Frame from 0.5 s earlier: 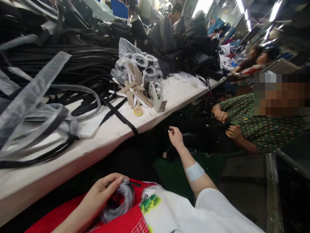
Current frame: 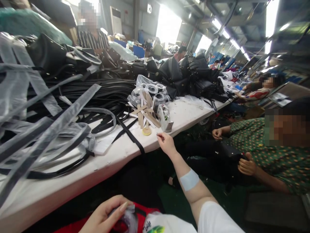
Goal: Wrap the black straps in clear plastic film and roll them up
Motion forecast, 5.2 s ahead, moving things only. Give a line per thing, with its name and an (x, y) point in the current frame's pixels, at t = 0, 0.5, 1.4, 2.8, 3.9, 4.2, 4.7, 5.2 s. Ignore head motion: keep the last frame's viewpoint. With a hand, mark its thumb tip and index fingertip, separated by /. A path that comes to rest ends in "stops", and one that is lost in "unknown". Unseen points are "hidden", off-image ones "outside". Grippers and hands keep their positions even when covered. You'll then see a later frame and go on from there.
coiled black strap in clear film: (128, 217) outside (107, 229) (98, 231) (99, 231) (100, 229) (86, 231) outside
white and brown paper strip: hidden hidden (123, 142) (122, 144) (125, 135) (118, 137) (91, 177) (90, 213)
left hand: (129, 202)/(130, 212) (125, 206)/(126, 212) (112, 199)/(116, 206) (102, 199)/(108, 207) (104, 198)/(110, 206) (104, 198)/(110, 206) (87, 204)/(95, 204) (79, 207)/(92, 208)
right hand: (159, 136)/(157, 136) (155, 124)/(154, 125) (133, 146)/(132, 142) (129, 141)/(129, 142) (131, 140)/(132, 139) (125, 140)/(126, 141) (105, 178)/(101, 178) (97, 201)/(108, 200)

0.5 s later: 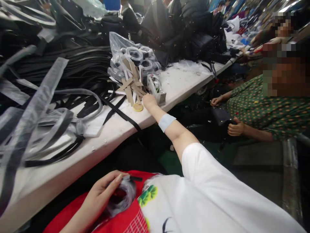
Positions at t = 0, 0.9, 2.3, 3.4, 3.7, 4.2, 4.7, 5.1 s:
coiled black strap in clear film: (121, 195) (111, 193) (104, 196) (104, 196) (104, 194) (93, 197) (93, 199) (91, 202)
white and brown paper strip: hidden (112, 122) (112, 124) (114, 115) (104, 118) (81, 158) (92, 185) (89, 187)
left hand: (123, 176)/(127, 178) (109, 172)/(117, 176) (99, 174)/(109, 177) (100, 173)/(111, 177) (101, 173)/(111, 176) (86, 179)/(97, 178) (80, 183)/(95, 181) (83, 181)/(97, 181)
right hand: (145, 98)/(145, 100) (124, 125)/(122, 121) (120, 120)/(120, 121) (121, 118)/(122, 117) (113, 120)/(115, 121) (95, 157)/(92, 158) (94, 176)/(106, 173) (86, 196)/(99, 188)

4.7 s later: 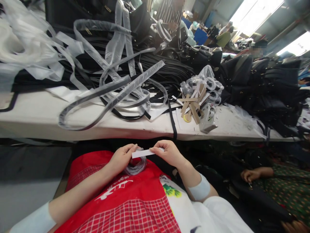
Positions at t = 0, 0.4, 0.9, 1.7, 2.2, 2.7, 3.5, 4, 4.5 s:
coiled black strap in clear film: (136, 163) (136, 164) (140, 165) (139, 166) (142, 163) (145, 162) (143, 164) (140, 164) (141, 160)
left hand: (138, 146)/(140, 151) (140, 146)/(141, 152) (143, 152)/(145, 157) (143, 153)/(142, 159) (146, 157)/(142, 148) (148, 159)/(146, 153) (148, 154)/(146, 156) (143, 152)/(146, 155) (144, 155)/(146, 151)
right hand: (151, 149)/(154, 153) (137, 158)/(143, 159) (141, 150)/(144, 150) (145, 147)/(143, 154) (145, 154)/(144, 153) (148, 153)/(147, 150) (152, 149)/(151, 149) (154, 155)/(156, 156) (175, 161)/(176, 162)

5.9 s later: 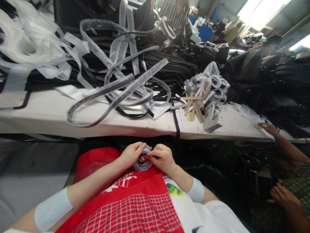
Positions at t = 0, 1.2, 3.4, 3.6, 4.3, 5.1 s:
coiled black strap in clear film: (143, 160) (148, 162) (157, 150) (158, 142) (148, 141) (152, 142)
white and brown paper strip: (146, 150) (151, 149) (156, 149) (159, 142) (149, 140) (151, 141)
piece of clear tape: hidden hidden (213, 132) (183, 134) (151, 141) hidden
left hand: (147, 144)/(149, 149) (151, 150)/(149, 157) (158, 145)/(156, 144) (161, 142)/(157, 139) (149, 139)/(148, 137) (148, 140)/(152, 139)
right hand: (147, 156)/(148, 156) (149, 147)/(148, 151) (212, 130)/(210, 134) (183, 134)/(182, 136) (150, 143)/(153, 148) (145, 139)/(147, 145)

